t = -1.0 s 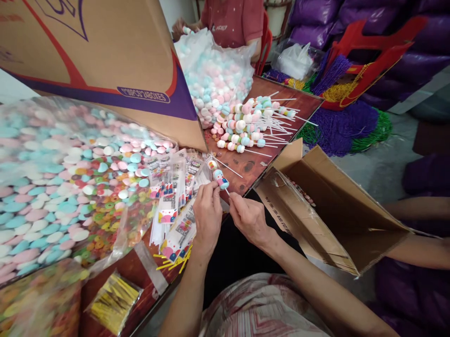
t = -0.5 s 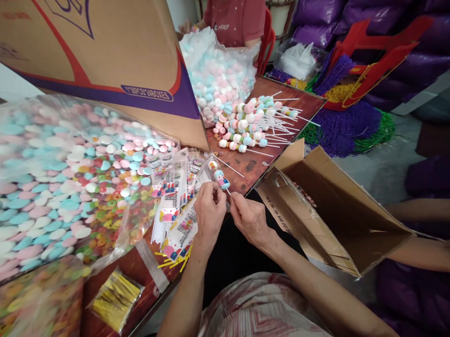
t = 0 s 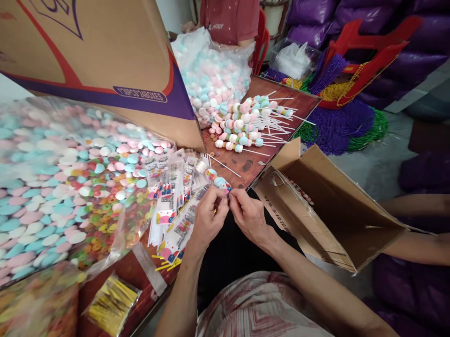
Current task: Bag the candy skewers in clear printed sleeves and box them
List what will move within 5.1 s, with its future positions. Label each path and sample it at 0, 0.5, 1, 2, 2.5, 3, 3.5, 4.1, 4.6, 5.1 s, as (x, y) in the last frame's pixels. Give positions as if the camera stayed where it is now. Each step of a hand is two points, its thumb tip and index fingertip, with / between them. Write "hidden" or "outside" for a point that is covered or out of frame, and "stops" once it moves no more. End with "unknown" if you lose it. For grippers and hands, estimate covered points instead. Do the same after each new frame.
marshmallow skewer in a clear printed sleeve: (214, 178) (206, 178) (207, 177) (146, 197) (163, 191) (174, 190) (190, 178) (199, 174) (210, 174) (210, 172)
gold twist tie: hidden hidden hidden hidden hidden hidden (194, 200) (202, 196) (208, 196) (217, 194)
left hand: (226, 199)/(227, 203) (223, 182)/(223, 182) (229, 188)/(238, 188) (157, 209)/(150, 221) (170, 207)/(167, 215) (176, 206)/(170, 209) (196, 198)/(190, 199) (198, 192)/(200, 197) (210, 191)/(208, 194) (214, 192)/(211, 194)
right hand: (232, 196)/(229, 199) (230, 204)/(226, 206) (229, 200)/(232, 213) (208, 226)/(209, 231) (209, 217)/(209, 222) (206, 214)/(205, 221) (201, 192)/(205, 192) (201, 194)/(206, 198) (212, 193)/(219, 199) (222, 191)/(214, 196)

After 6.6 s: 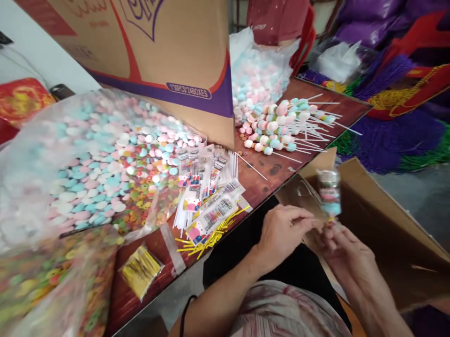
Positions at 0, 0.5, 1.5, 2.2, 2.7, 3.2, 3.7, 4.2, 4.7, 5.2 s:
clear printed sleeve: hidden (211, 185) (229, 188) (248, 179) (237, 177) (217, 171) (216, 171) (220, 174) (216, 176) (222, 179)
pastel marshmallow skewer: hidden hidden hidden hidden (277, 136) (276, 141) (272, 170) (267, 185) (262, 187) (260, 191)
left hand: (318, 216)/(320, 220) (218, 202)/(219, 201) (221, 175)/(224, 178) (249, 172)/(251, 174) (236, 168)/(232, 169) (214, 166)/(216, 173) (212, 164)/(214, 174) (215, 164)/(217, 173) (211, 164)/(214, 178) (216, 166)/(218, 179)
right hand: (332, 224)/(331, 225) (271, 203)/(267, 202) (233, 194)/(239, 201) (259, 175)/(261, 190) (254, 171)/(262, 190) (277, 155)/(273, 159) (297, 189)/(292, 189) (302, 197)/(294, 196) (296, 202)/(290, 200) (294, 204)/(288, 203)

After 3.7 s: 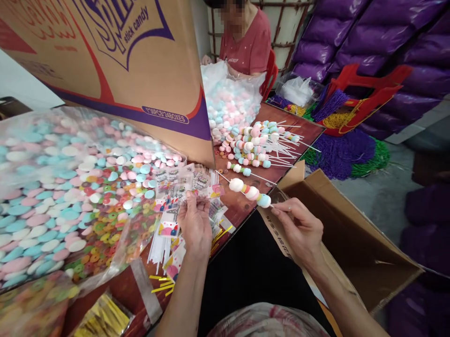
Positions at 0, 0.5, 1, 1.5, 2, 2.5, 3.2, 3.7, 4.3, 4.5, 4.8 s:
clear printed sleeve: (197, 195) (201, 198) (198, 200) (203, 203) (204, 203) (204, 205) (209, 206) (216, 205) (225, 204) stops
pastel marshmallow skewer: (251, 193) (247, 208) (242, 211) (241, 216) (235, 213) (232, 215) (232, 215) (234, 214) (235, 210) stops
left hand: (192, 189)/(195, 198) (195, 189)/(198, 197) (191, 189)/(196, 202) (197, 191)/(200, 203) (194, 193)/(202, 201) (194, 195)/(202, 203) (202, 197)/(207, 200) (216, 196)/(216, 199) (232, 196)/(231, 200) (235, 197)/(238, 203) (231, 196)/(235, 202)
right hand: (275, 208)/(271, 208) (280, 216)/(274, 216) (276, 221)/(270, 220) (274, 224)/(268, 224) (265, 226)/(258, 225) (262, 233)/(254, 234) (260, 230)/(252, 234) (257, 230)/(253, 239) (254, 226)/(249, 232) (249, 223)/(246, 228) (249, 224)/(245, 227)

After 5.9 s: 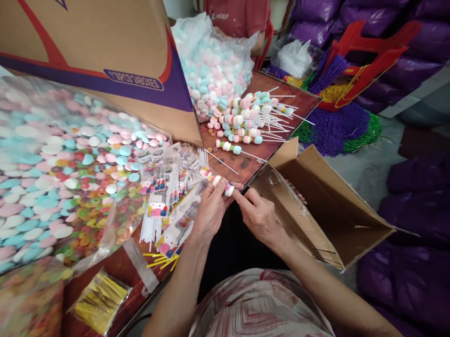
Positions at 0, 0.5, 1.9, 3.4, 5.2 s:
clear printed sleeve: (214, 181) (211, 182) (206, 175) (195, 178) (195, 176)
pastel marshmallow skewer: (217, 182) (212, 182) (206, 175) (193, 176) (195, 174)
left hand: (229, 177)/(232, 182) (210, 163)/(213, 171) (221, 175)/(224, 179) (215, 190)/(222, 189) unknown
right hand: (243, 198)/(229, 191) (235, 197)/(226, 197) (228, 203)/(222, 207) (218, 195)/(222, 211) (194, 197)/(200, 201)

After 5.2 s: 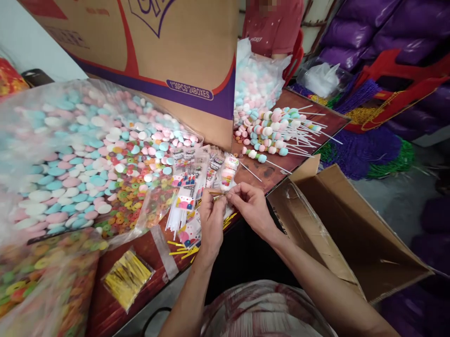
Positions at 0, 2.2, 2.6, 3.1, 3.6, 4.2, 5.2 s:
clear printed sleeve: (228, 174) (264, 188) (281, 182) (324, 180) hidden hidden hidden
pastel marshmallow skewer: (229, 172) (264, 188) (281, 181) (325, 179) hidden hidden hidden
gold twist tie: (218, 193) (265, 185) (290, 200) (318, 202) hidden hidden hidden
clear printed sleeve: hidden hidden hidden (187, 171) (207, 171) (231, 171) (263, 181)
right hand: (226, 193)/(230, 198) (271, 187)/(269, 194) (293, 206)/(288, 204) (317, 209)/(314, 210) (277, 196)/(275, 192) (237, 186)/(238, 190) (268, 179)/(276, 187)

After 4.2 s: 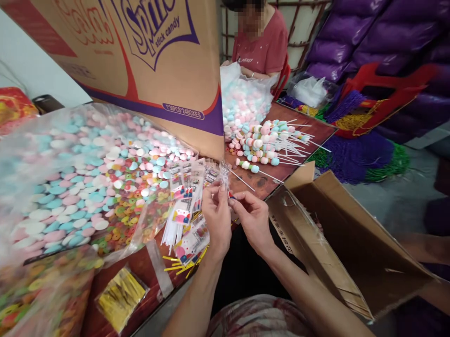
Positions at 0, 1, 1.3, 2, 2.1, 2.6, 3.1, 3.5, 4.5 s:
clear printed sleeve: (223, 184) (253, 194) (247, 190) (220, 187) (220, 188) (206, 178) (222, 179) (204, 179) (202, 177)
pink marshmallow: hidden hidden hidden hidden hidden (237, 158) (232, 182) (214, 179) (220, 184)
pastel marshmallow skewer: (247, 166) (247, 166) (247, 166) (247, 166) (247, 166) (247, 166) (247, 166) (246, 165) (235, 190)
left hand: (225, 186)/(225, 191) (243, 189)/(247, 188) (245, 185)/(242, 185) (213, 180)/(211, 194) (212, 181)/(209, 200) (200, 178)/(204, 184) (233, 182)/(233, 177) (217, 178)/(212, 179) (220, 181)/(218, 181)
right hand: (229, 199)/(230, 202) (257, 191)/(265, 198) (252, 190)/(254, 189) (238, 164)/(240, 172) (239, 155)/(238, 156) (237, 154)/(236, 158) (233, 180)/(236, 189) (262, 170)/(260, 171) (255, 196)/(247, 200)

